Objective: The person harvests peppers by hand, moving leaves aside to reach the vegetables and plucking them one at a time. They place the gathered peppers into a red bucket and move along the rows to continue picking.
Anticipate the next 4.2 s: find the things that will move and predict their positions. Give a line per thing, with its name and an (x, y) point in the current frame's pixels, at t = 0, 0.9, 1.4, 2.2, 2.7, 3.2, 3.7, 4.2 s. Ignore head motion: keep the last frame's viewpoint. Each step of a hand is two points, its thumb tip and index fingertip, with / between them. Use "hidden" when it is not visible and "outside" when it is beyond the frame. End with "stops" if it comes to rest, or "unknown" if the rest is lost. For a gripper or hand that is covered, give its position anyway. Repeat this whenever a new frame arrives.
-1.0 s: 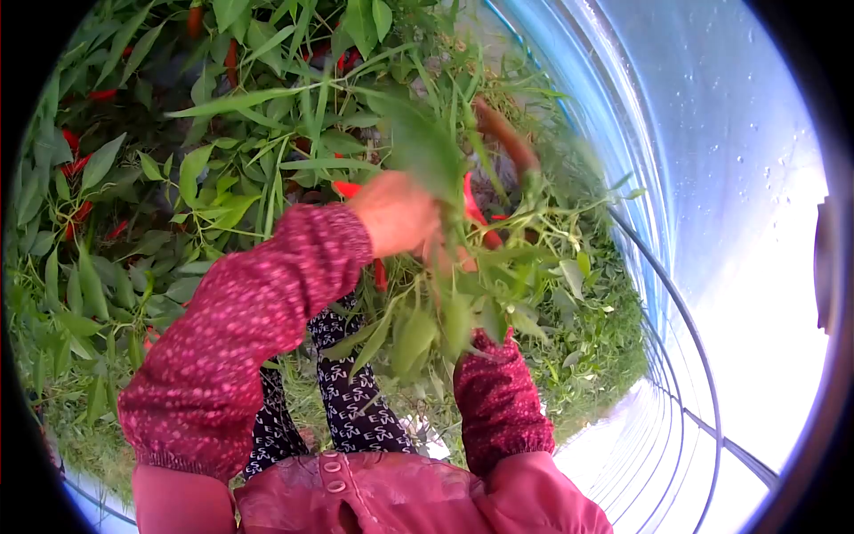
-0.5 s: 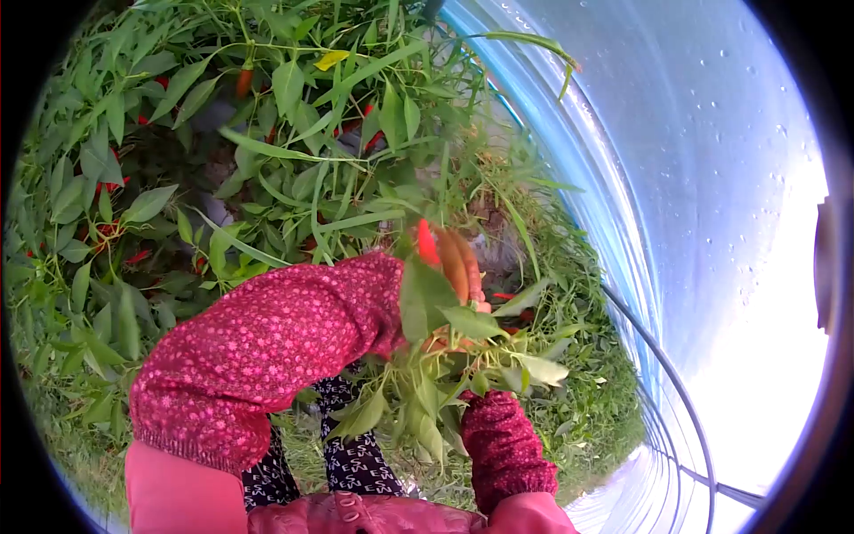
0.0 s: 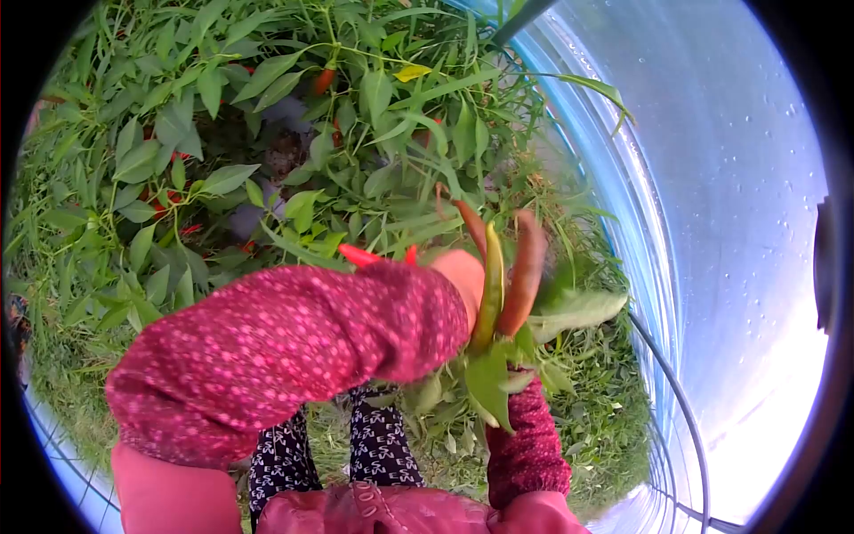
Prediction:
leafy branch with unripe peppers: (500, 327) (394, 354) (510, 262) hidden hidden hidden hidden hidden
bunch of red peppers: (371, 258) (292, 441) (284, 431) (192, 434) (187, 407) hidden hidden hidden
single red pepper: hidden hidden (434, 319) (434, 319) (434, 319) (434, 319) (440, 315) (392, 346)
left hand: (477, 313)/(465, 285) (339, 434)/(349, 431) (297, 415)/(299, 382) (243, 469)/(244, 454) (207, 417)/(205, 397) (274, 406)/(272, 406) (347, 374)/(344, 371) (357, 363)/(360, 356)
right hand: (489, 253)/(481, 246) (428, 328)/(429, 316) (502, 288)/(510, 278) (295, 419)/(313, 428) (452, 231)/(449, 220) (378, 228)/(385, 200) (433, 334)/(448, 320) (417, 363)/(421, 353)

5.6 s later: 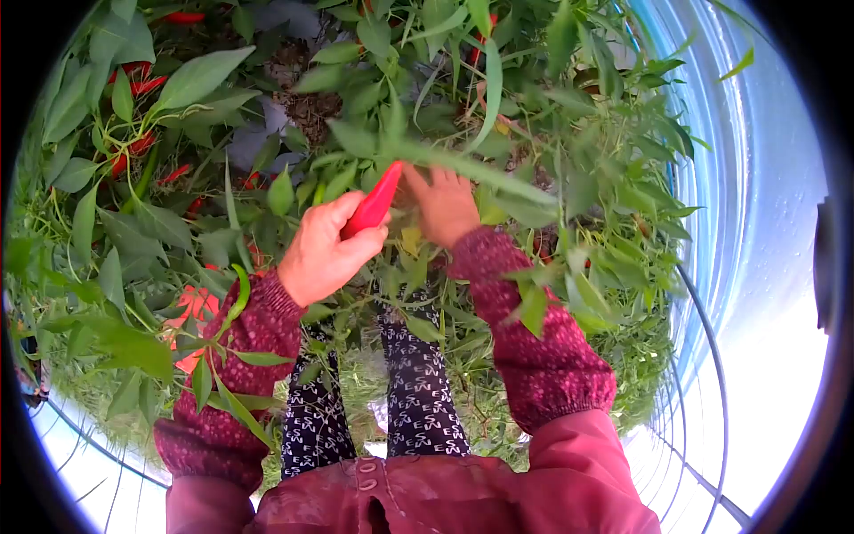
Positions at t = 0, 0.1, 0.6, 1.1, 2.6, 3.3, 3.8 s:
single red pepper: (374, 202) (375, 189) (432, 309) (457, 342) (414, 137) (399, 185) (323, 209)
left hand: (375, 234)/(377, 220) (375, 219)/(373, 206) (418, 328)/(413, 315) (429, 353)/(428, 340) (418, 168)/(418, 165) (372, 200)/(371, 178) (495, 55)/(491, 53)
right hand: (419, 206)/(413, 165) (428, 212)/(415, 183) (450, 289)/(434, 267) (469, 311)/(448, 289) (392, 251)/(381, 236) (380, 190)/(373, 172) (318, 214)/(314, 191)

